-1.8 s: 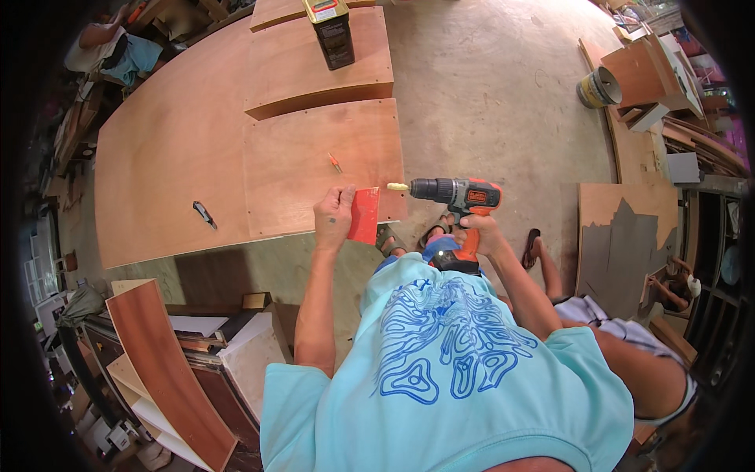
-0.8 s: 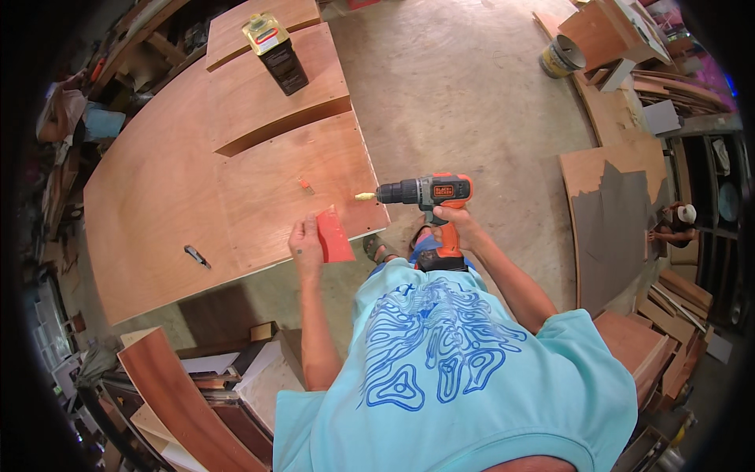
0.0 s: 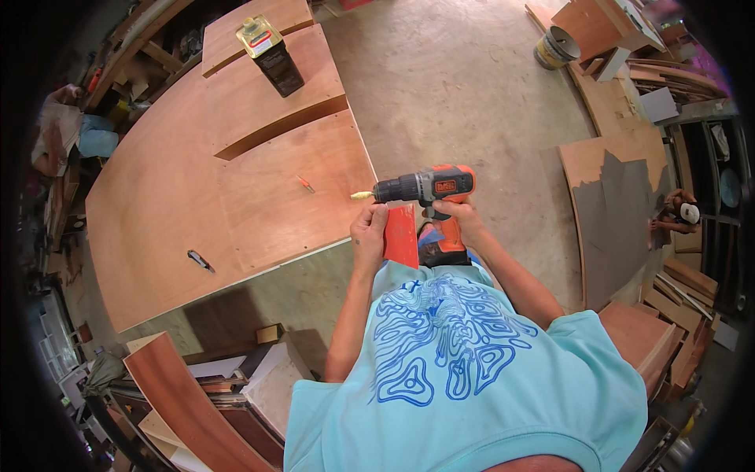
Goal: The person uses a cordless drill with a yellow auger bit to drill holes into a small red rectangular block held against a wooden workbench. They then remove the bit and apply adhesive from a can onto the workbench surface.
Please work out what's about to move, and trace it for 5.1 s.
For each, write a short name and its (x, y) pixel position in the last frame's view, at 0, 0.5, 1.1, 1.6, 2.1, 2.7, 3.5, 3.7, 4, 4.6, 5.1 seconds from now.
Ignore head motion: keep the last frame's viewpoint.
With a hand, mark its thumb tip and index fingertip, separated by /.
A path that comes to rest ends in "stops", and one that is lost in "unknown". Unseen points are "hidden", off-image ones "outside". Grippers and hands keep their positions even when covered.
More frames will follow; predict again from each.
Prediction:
orange and black cordless drill: (429, 186) (439, 196) (438, 199) (443, 194) (438, 196) (447, 193) (439, 190) stops
red rectangular plastic spreader: (401, 236) (362, 234) (358, 229) (356, 237) (355, 237) (346, 204) (375, 206) (378, 211) (385, 213) (369, 216) (373, 222)
left hand: (381, 206)/(389, 211) (337, 208)/(341, 220) (329, 205)/(336, 216) (330, 215)/(334, 225) (328, 210)/(332, 221) (326, 209)/(321, 206) (367, 207)/(373, 200) (372, 212)/(375, 205) (378, 212)/(380, 210) (367, 221)/(367, 221) (365, 221)/(370, 221)
right hand: (437, 208)/(430, 198) (447, 223)/(436, 207) (444, 226)/(433, 212) (448, 223)/(438, 210) (444, 225)/(432, 211) (452, 221)/(439, 204) (445, 220)/(433, 205) stops

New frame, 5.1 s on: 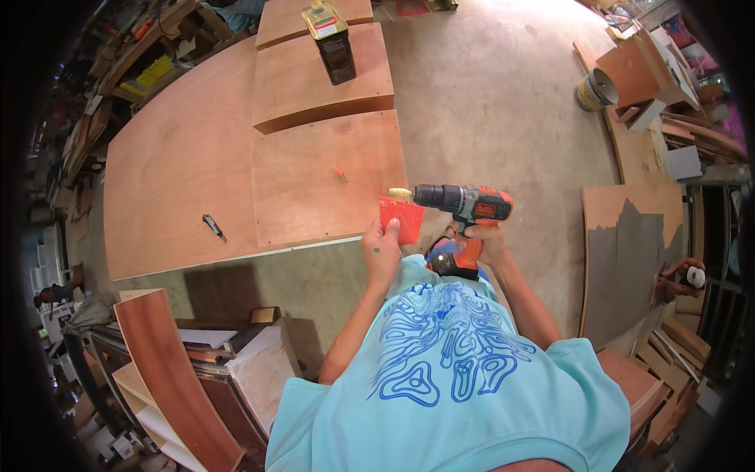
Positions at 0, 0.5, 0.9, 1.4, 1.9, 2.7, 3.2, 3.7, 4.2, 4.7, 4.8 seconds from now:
red rectangular plastic spreader: (401, 221) (400, 218) (402, 221) (398, 219) (391, 218) (385, 218) (389, 214) (393, 212) (387, 209) (374, 209) (375, 206)
left hand: (394, 218)/(398, 219) (394, 216)/(399, 216) (395, 218)/(399, 217) (390, 216)/(395, 215) (383, 218)/(389, 217) (378, 217)/(383, 214) (385, 213)/(389, 211) (385, 213)/(390, 211) (379, 211)/(383, 208) (375, 215)/(372, 204) (372, 213)/(370, 201)

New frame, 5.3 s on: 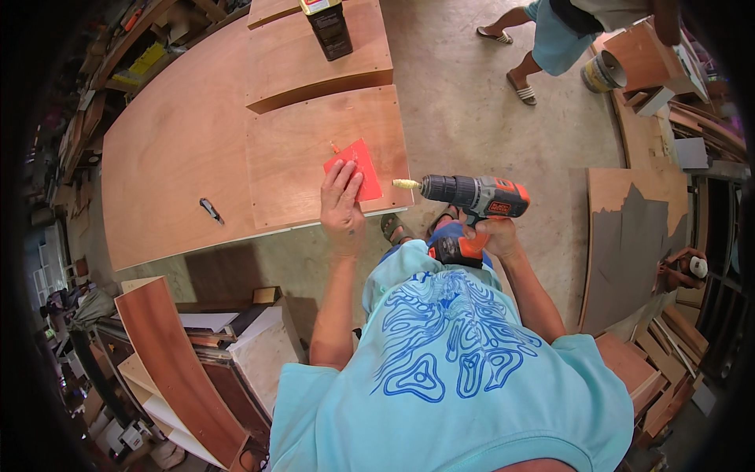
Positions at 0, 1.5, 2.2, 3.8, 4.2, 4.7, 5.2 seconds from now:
red rectangular plastic spreader: (355, 171) (376, 220) (396, 226) (380, 212) (376, 179) (373, 176) (369, 167)
left hand: (358, 187)/(364, 171) (362, 199)/(375, 196) (401, 176)/(408, 195) (384, 169)/(401, 160) (367, 147)/(387, 149) (349, 132)/(369, 154) (338, 124)/(357, 147)

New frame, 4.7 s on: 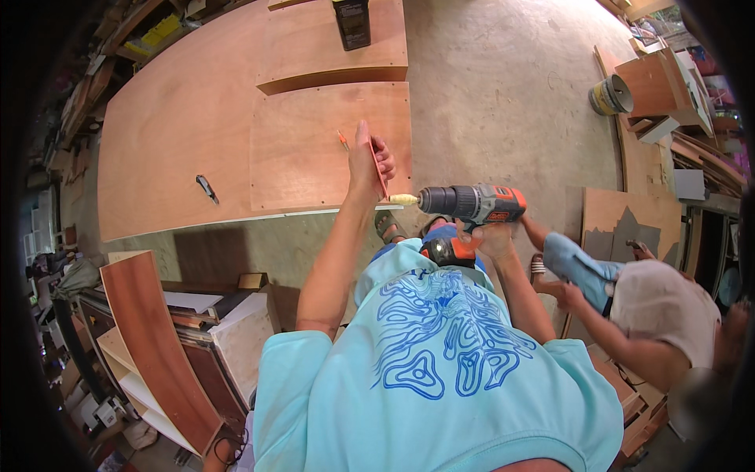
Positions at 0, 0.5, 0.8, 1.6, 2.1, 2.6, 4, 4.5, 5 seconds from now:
orange and black cordless drill: (479, 204) (480, 205) (478, 203) (475, 203) (471, 205) (471, 212) (498, 201) (397, 118) (395, 143)
red rectangular plastic spreader: (379, 169) (376, 159) (378, 161) (379, 169) (369, 175) (380, 170) (363, 203) (327, 262) (327, 258)
left hand: (360, 122)/(378, 146) (351, 114)/(366, 138) (355, 112)/(369, 139) (375, 116)/(385, 147) (370, 116)/(386, 148) (376, 112)/(391, 143) (330, 192)/(331, 181) (274, 247)/(287, 226) (276, 263)/(274, 234)
right hand: (478, 235)/(464, 207) (479, 235)/(464, 209) (478, 234)/(464, 210) (474, 235)/(461, 214) (470, 238)/(460, 217) (469, 243)/(460, 218) (492, 230)/(483, 206) (389, 144)/(395, 134) (382, 168)/(385, 153)

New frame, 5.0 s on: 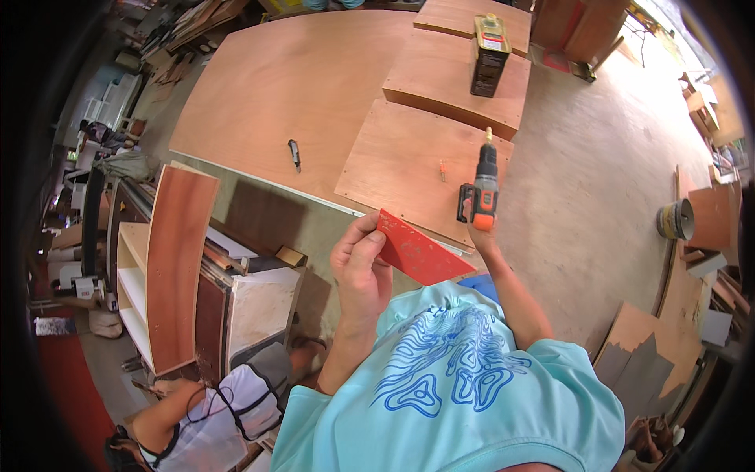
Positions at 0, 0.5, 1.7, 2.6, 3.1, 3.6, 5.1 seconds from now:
red rectangular plastic spreader: (419, 251) (465, 266) (544, 350) (598, 352) (590, 363) (621, 361) (620, 388)
left hand: (373, 235)/(383, 211) (433, 230)/(444, 212) (554, 309)/(552, 316) (626, 348)/(614, 344) (609, 327)/(603, 342) (608, 348)/(621, 333) (611, 371)/(615, 372)
right hand: (465, 208)/(473, 196) (524, 209)/(522, 193) (579, 402)/(587, 407) (592, 350)/(593, 346) (615, 353)/(624, 344) (625, 361)/(638, 355) (629, 385)/(637, 379)

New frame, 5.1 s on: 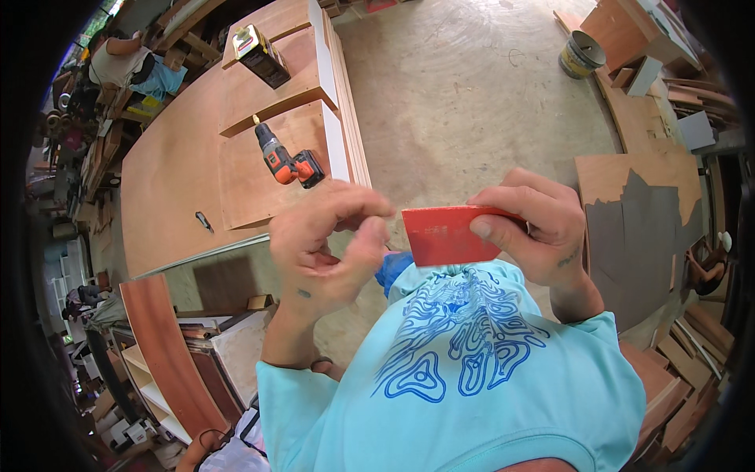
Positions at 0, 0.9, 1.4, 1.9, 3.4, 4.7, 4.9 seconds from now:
red rectangular plastic spreader: (454, 235) (434, 220) (471, 240) (452, 225) (468, 230) (404, 216) (410, 216)
left hand: (371, 222)/(374, 218) (384, 211)/(388, 209) (363, 215)/(374, 218) (389, 213)/(399, 207) (400, 210)/(411, 197) (354, 186)/(369, 181) (375, 197)/(381, 187)
right hand: (481, 224)/(479, 206) (474, 230)/(473, 214) (495, 224)/(493, 206) (485, 221)/(483, 207) (494, 218)/(489, 205) (482, 200)/(474, 186) (468, 197)/(474, 193)

